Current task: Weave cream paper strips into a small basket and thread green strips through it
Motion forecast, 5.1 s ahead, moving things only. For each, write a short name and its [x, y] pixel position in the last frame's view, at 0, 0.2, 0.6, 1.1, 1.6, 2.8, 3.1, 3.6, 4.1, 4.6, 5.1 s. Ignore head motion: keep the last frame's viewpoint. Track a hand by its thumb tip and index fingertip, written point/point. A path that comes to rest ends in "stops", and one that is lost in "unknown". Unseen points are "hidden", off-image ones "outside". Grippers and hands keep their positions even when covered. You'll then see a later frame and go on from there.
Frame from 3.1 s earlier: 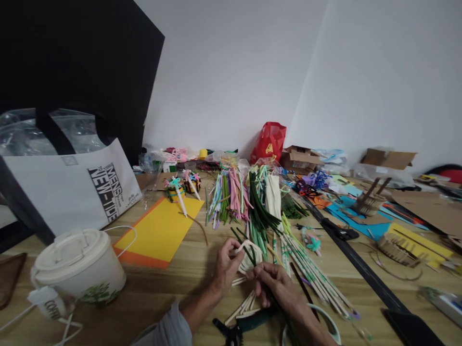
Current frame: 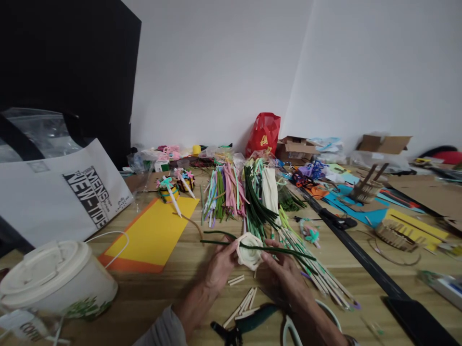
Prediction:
cream woven basket: [250, 251] [253, 254] [257, 254] [266, 251] [260, 288] [259, 276] [265, 289] [265, 287] [262, 281] [261, 282] [264, 289]
dark green strips: [260, 249] [260, 252] [260, 253] [267, 249] [258, 285] [259, 276] [265, 288] [264, 281] [262, 277] [261, 277] [264, 284]
left hand: [242, 242]/[245, 239] [244, 245]/[247, 242] [248, 250]/[246, 246] [239, 247]/[242, 232] [264, 273]/[259, 268] unknown
right hand: [263, 254]/[265, 248] [264, 249]/[259, 251] [261, 254]/[262, 254] [273, 250]/[272, 246] [261, 278]/[258, 270] [261, 257]/[260, 257] [261, 258]/[262, 260] [263, 256]/[268, 261] [264, 256]/[269, 261] [264, 256]/[261, 253] [262, 262]/[260, 263]

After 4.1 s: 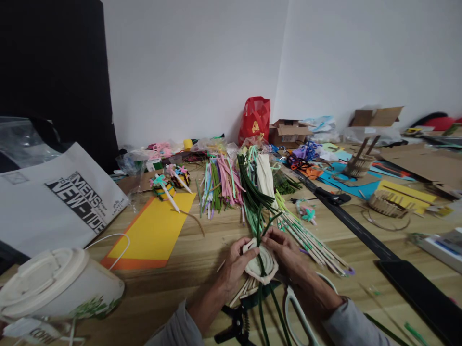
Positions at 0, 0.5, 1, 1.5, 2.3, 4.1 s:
right hand: [261, 239]/[266, 244] [260, 240]/[258, 237] [259, 245]/[258, 247] [261, 242]/[258, 241] [274, 233]/[266, 229] [263, 238]/[256, 232]

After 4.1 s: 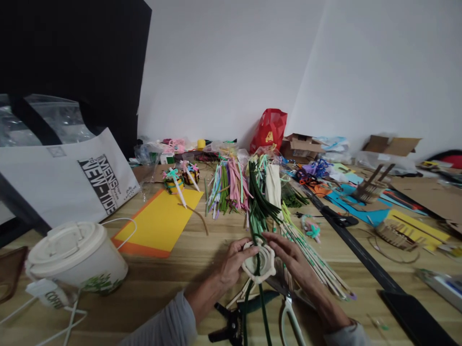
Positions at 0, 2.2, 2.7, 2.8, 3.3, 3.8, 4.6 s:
left hand: [260, 250]/[260, 250] [255, 250]/[254, 246] [256, 250]/[256, 248] [257, 251]/[256, 249] [254, 244]/[251, 237] [262, 251]/[260, 245] [264, 249]/[259, 249]
right hand: [269, 245]/[262, 238] [270, 262]/[273, 265] [280, 239]/[283, 245] [280, 238]/[283, 243] [273, 240]/[271, 246] [264, 249]/[263, 250] [266, 243]/[269, 245]

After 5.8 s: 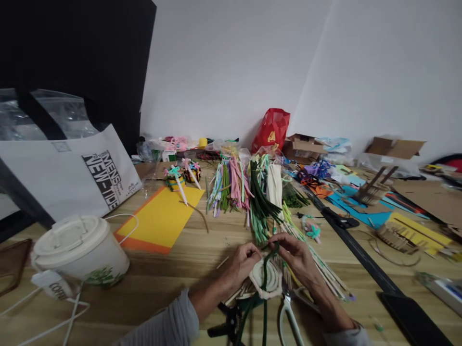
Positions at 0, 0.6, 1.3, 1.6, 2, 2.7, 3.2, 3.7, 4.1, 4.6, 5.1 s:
cream woven basket: [266, 277] [267, 278] [264, 273] [254, 256] [257, 263] [257, 267] [253, 262] stops
dark green strips: [265, 270] [266, 272] [264, 268] [253, 254] [255, 261] [256, 263] [249, 259] stops
right hand: [273, 246]/[269, 245] [269, 254]/[269, 259] [268, 251]/[266, 249] [273, 240]/[271, 243] [265, 250]/[265, 256] [265, 253]/[261, 256] [268, 252]/[267, 256] [265, 254]/[263, 257] [266, 260]/[263, 267] [270, 256]/[270, 263] [273, 253]/[277, 262]

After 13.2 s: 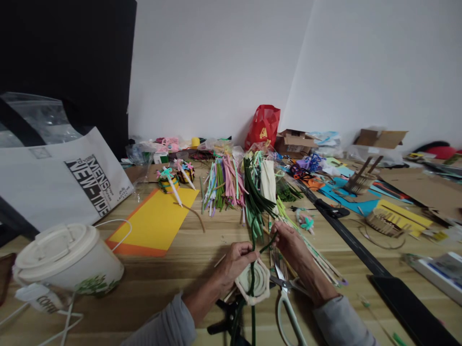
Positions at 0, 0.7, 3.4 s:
cream woven basket: [253, 281] [253, 283] [252, 259]
dark green strips: [253, 274] [253, 273] [252, 259]
right hand: [275, 224]/[273, 230] [266, 241]/[262, 233] [261, 231]/[256, 227]

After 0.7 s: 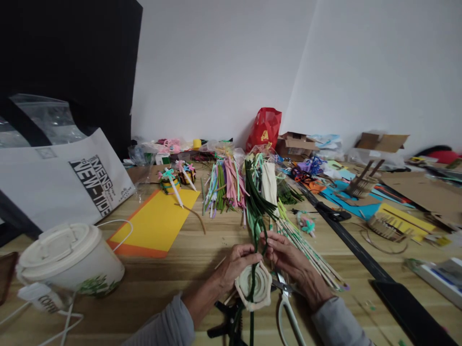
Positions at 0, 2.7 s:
cream woven basket: [253, 285] [253, 261]
dark green strips: [253, 276] [253, 261]
right hand: [267, 243]/[263, 236] [262, 233]/[256, 229]

